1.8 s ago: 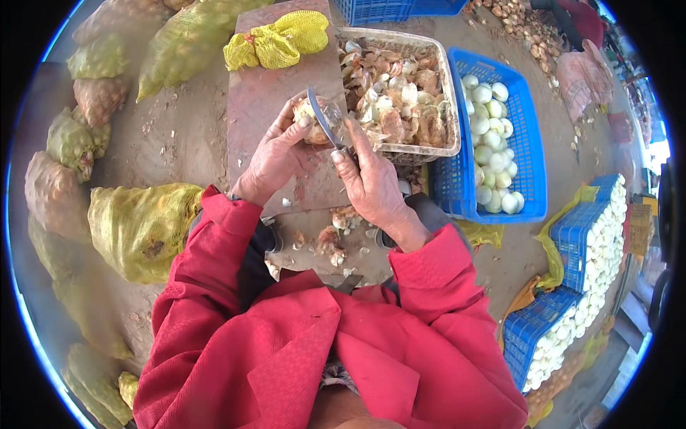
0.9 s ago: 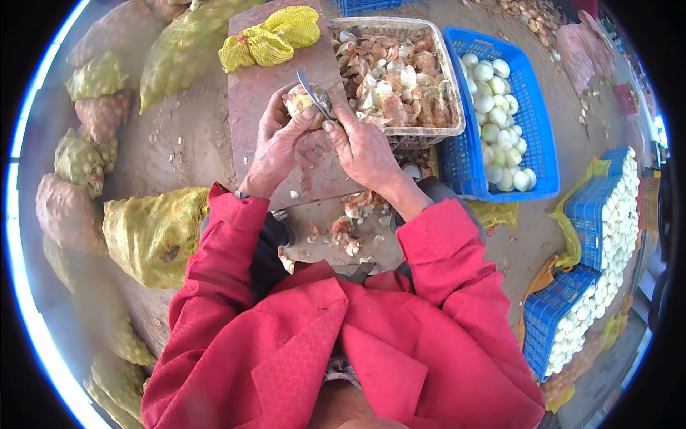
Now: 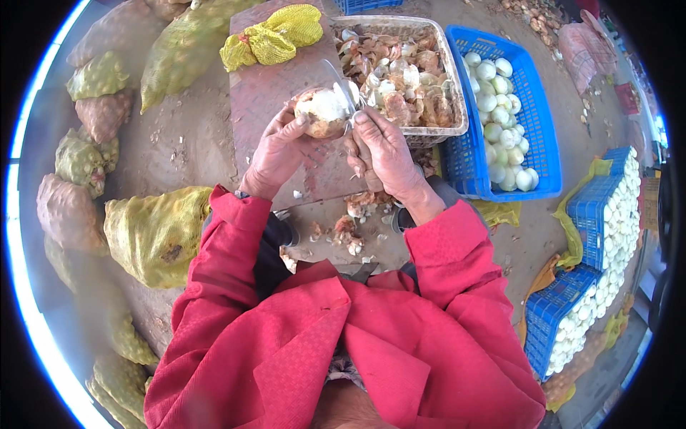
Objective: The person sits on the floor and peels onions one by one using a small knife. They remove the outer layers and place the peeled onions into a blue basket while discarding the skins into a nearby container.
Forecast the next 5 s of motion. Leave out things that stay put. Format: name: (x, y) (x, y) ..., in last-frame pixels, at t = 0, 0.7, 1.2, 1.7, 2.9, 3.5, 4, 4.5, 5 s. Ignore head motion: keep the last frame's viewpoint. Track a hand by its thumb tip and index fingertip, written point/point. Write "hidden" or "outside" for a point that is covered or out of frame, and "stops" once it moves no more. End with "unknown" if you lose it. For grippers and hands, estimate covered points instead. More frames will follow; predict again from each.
small curved knife: (348, 99) (370, 99) (331, 112) (364, 102) (355, 104) (345, 105) (358, 101) (331, 115) (359, 109)
left hand: (302, 111)/(315, 93) (316, 120)/(320, 100) (319, 115)/(318, 103) (312, 119)/(315, 90) (307, 117)/(315, 94) (321, 126)/(320, 109) (312, 119)/(317, 103) (317, 118)/(313, 109) (311, 121)/(319, 101)
right hand: (357, 117)/(340, 119) (373, 113)/(362, 114) (335, 133)/(343, 108) (364, 116)/(369, 101) (357, 120)/(354, 115) (353, 126)/(356, 105) (362, 126)/(369, 111) (336, 137)/(342, 114) (364, 124)/(363, 121)

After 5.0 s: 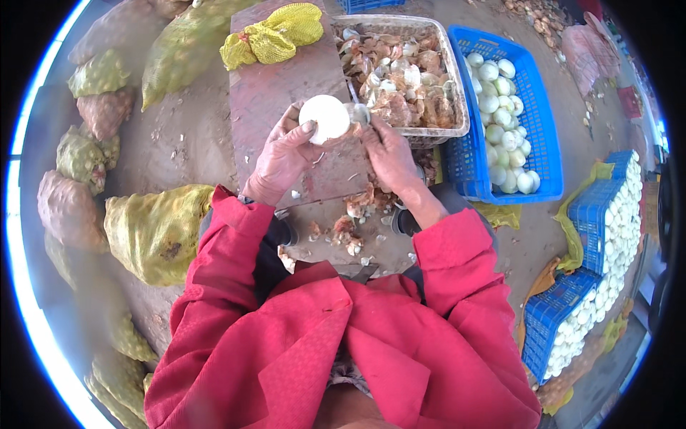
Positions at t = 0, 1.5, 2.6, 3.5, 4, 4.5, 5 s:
small curved knife: (358, 108) (386, 104) (347, 116) (345, 138) (331, 121) (366, 96) (390, 101)
large onion: (324, 119) (322, 111) (331, 139) (325, 128) (321, 125) (326, 125) (330, 126)
left hand: (307, 121)/(316, 101) (301, 122)/(317, 99) (316, 123)/(345, 130) (301, 111)/(338, 121) (305, 111)/(334, 115) (305, 110)/(342, 117) (322, 131)/(335, 106)
right hand: (362, 124)/(362, 121) (379, 107)/(374, 99) (345, 143)/(353, 129) (356, 160)/(362, 125) (340, 137)/(349, 107) (372, 107)/(356, 118) (372, 101)/(370, 105)

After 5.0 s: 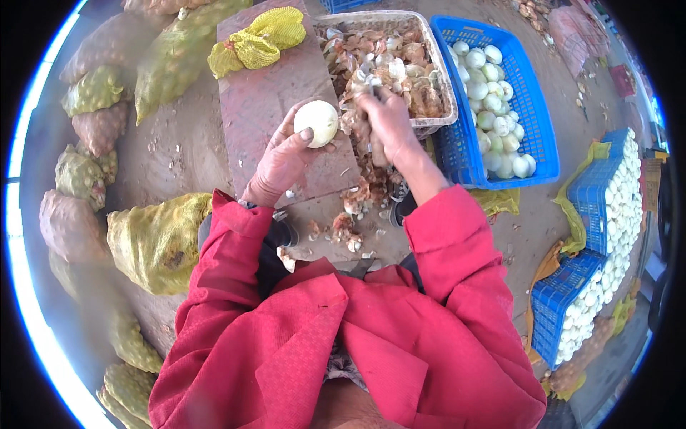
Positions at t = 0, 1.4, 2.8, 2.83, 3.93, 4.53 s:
small curved knife: (375, 94) (343, 129) (349, 89) (366, 80) (385, 56) (398, 125)
large onion: (316, 123) (496, 79) hidden hidden hidden hidden
left hand: (308, 129)/(320, 104) (510, 92)/(492, 52) (190, 247)/(195, 233) (190, 247)/(195, 233) (196, 248)/(202, 233) (224, 246)/(217, 241)
right hand: (357, 96)/(356, 101) (347, 152)/(349, 150) (333, 101)/(347, 92) (344, 96)/(358, 89) (375, 68)/(378, 63) (401, 132)/(403, 118)

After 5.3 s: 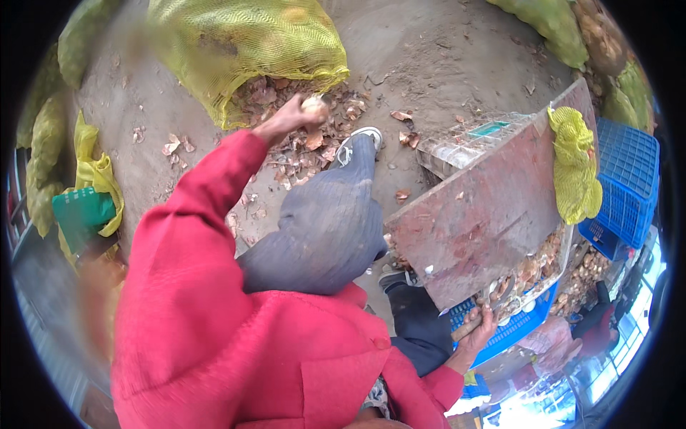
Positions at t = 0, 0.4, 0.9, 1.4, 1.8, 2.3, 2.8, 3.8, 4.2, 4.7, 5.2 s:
small curved knife: (488, 298) (504, 328) (504, 337) (510, 315) (506, 317) (509, 312) (515, 311) (496, 315) (499, 310) (510, 299) (513, 298)
onion with stringy roots: (314, 109) (423, 213) (512, 312) (511, 293) (510, 294) (504, 297) (512, 318) (499, 296) (497, 285) (500, 287) (507, 313)
left hand: (327, 116)/(318, 99) (410, 274)/(448, 158) (495, 330)/(526, 300) (494, 310)/(521, 282) (495, 310)/(522, 282) (488, 313)/(516, 287) (489, 335)/(528, 306) (484, 312)/(512, 285) (481, 295)/(512, 274) (481, 294)/(516, 284) (491, 329)/(521, 299)
right hand: (488, 305)/(494, 294) (487, 350)/(493, 318) (485, 356)/(513, 334) (490, 334)/(513, 316) (485, 335)/(507, 317) (489, 329)/(505, 314) (508, 318)/(502, 303) (481, 333)/(500, 313) (484, 325)/(501, 308) (497, 315)/(498, 297) (502, 308)/(494, 298)

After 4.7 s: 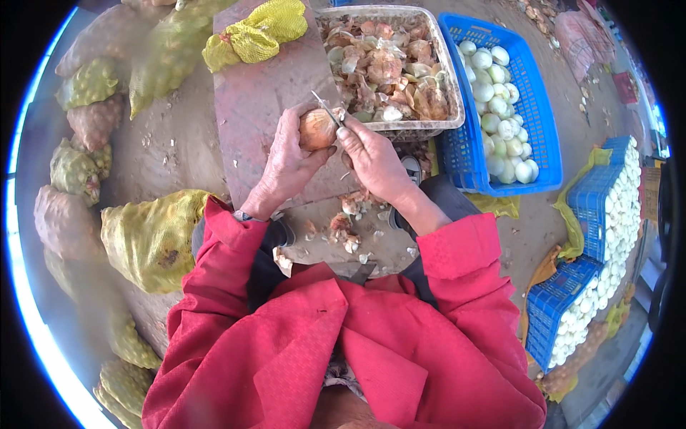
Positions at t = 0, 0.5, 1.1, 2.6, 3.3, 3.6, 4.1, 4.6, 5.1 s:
small curved knife: (331, 115) (350, 105) (340, 124) (356, 105) (389, 92) (352, 113) (356, 114) (367, 108) (353, 108)
onion with stringy roots: (318, 129) (323, 127) (318, 117) (329, 137) (324, 133) (330, 136) (335, 144) (341, 141) (322, 156)
left hand: (329, 150)/(315, 109) (337, 149)/(321, 104) (329, 131)/(315, 98) (325, 140)/(331, 116) (306, 124)/(335, 113) (312, 121)/(332, 114) (318, 126)/(339, 120) (319, 128)/(333, 132) (332, 156)/(330, 134)
right hand: (342, 134)/(338, 128) (363, 120)/(346, 130) (345, 143)/(345, 154) (353, 140)/(362, 138) (370, 128)/(375, 126) (345, 149)/(355, 134) (349, 155)/(358, 141) (360, 144)/(372, 135) (355, 135)/(367, 129)

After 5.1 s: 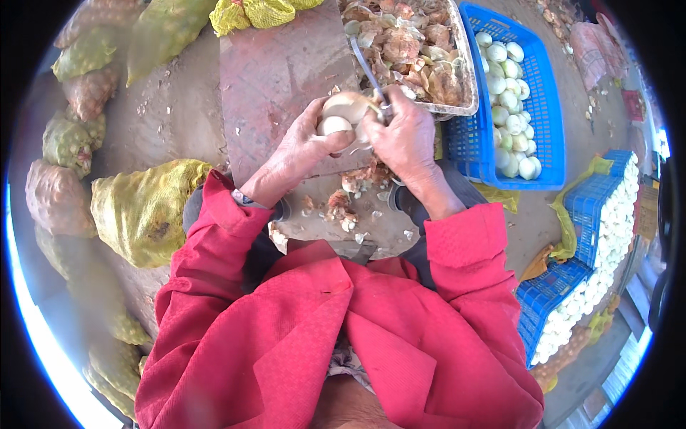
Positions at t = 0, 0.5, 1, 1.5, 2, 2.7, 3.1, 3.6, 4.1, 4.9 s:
small curved knife: (374, 82) (435, 59) (358, 94) (351, 93) (338, 112) (363, 95) (354, 100) (376, 118) (378, 106) (377, 76)
onion with stringy roots: (336, 128) (324, 122) (499, 18) hidden hidden hidden hidden hidden hidden hidden
brown onion: hidden hidden hidden hidden hidden hidden (213, 199) hidden hidden (189, 206)
left hand: (348, 128)/(345, 106) (306, 97)/(334, 107) outside/(438, 2) (212, 111)/(219, 101) (230, 245)/(233, 244) (214, 196)/(198, 196) (223, 200)/(207, 207) (212, 189)/(211, 201) (219, 160)/(219, 161) (178, 212)/(185, 194)
right hand: (373, 110)/(386, 106) (424, 77)/(434, 77) (375, 125)/(371, 127) (364, 121)/(367, 121) (332, 120)/(333, 105) (355, 94)/(358, 72) (346, 101)/(351, 80) (370, 119)/(373, 101) (367, 127)/(372, 114) (362, 83)/(368, 71)

